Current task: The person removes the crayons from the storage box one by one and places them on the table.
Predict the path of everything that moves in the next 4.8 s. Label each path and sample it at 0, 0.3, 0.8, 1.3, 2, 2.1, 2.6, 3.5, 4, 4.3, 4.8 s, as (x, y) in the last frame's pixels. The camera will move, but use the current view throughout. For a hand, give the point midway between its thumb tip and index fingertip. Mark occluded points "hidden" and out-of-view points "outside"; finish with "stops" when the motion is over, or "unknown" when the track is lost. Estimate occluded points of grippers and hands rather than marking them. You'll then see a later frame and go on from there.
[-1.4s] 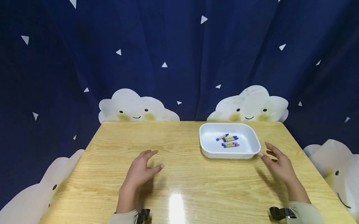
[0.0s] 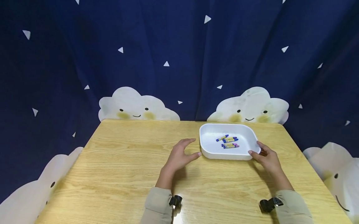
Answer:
pink crayon with yellow wrapper: (229, 144) (229, 144) (229, 144) (229, 144) (229, 144) (229, 144) (228, 144) (229, 140) (226, 139) (219, 138) (196, 136)
left hand: (200, 146) (210, 140) (222, 137) (228, 139) (227, 144) (226, 145) (224, 146) (227, 141) (221, 140) (214, 139) (192, 137)

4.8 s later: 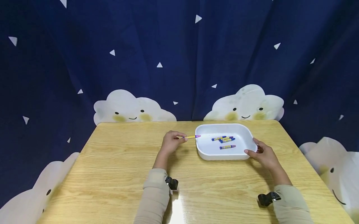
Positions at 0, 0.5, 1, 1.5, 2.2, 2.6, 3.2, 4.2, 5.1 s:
pink crayon with yellow wrapper: (191, 137) (177, 142) stops
left hand: (188, 137) (175, 142) (174, 142) (176, 138) (198, 130) (214, 132) (225, 138) (227, 149) (227, 143)

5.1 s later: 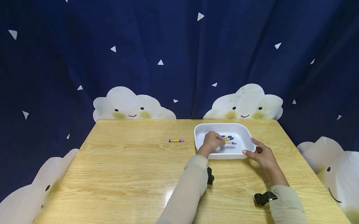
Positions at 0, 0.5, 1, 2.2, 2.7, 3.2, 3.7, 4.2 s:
mauve crayon with yellow wrapper: (228, 142) (228, 142) (220, 140) (182, 144) (175, 148) stops
left hand: (226, 142) (226, 141) (217, 140) (180, 143) (172, 146) (172, 146) (174, 144) (186, 135)

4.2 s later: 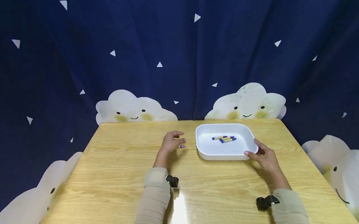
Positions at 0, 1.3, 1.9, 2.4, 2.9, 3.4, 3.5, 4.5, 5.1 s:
blue crayon with yellow wrapper: (219, 138) (219, 138) (219, 138) (219, 138) (222, 138) (224, 140) (223, 143) (207, 146) (187, 150)
left hand: (187, 136) (221, 133) (220, 140) (213, 141) (219, 139) (221, 141) (219, 142) (203, 147) (184, 150)

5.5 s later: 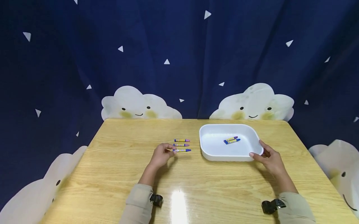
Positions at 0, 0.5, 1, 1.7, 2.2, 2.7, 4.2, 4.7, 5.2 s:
left hand: (178, 151) (178, 151) (177, 151) (186, 142) (205, 136) (220, 134) (226, 143) (223, 142) (226, 138)

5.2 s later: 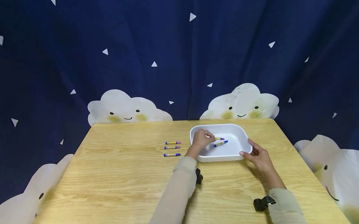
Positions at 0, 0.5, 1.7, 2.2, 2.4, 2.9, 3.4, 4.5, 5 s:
purple crayon with yellow wrapper: (217, 139) (218, 138) (196, 152) (175, 156) (170, 158) (170, 162) stops
left hand: (216, 138) (217, 138) (194, 152) (174, 157) (169, 158) (170, 161) (171, 163) (174, 153) (182, 146)

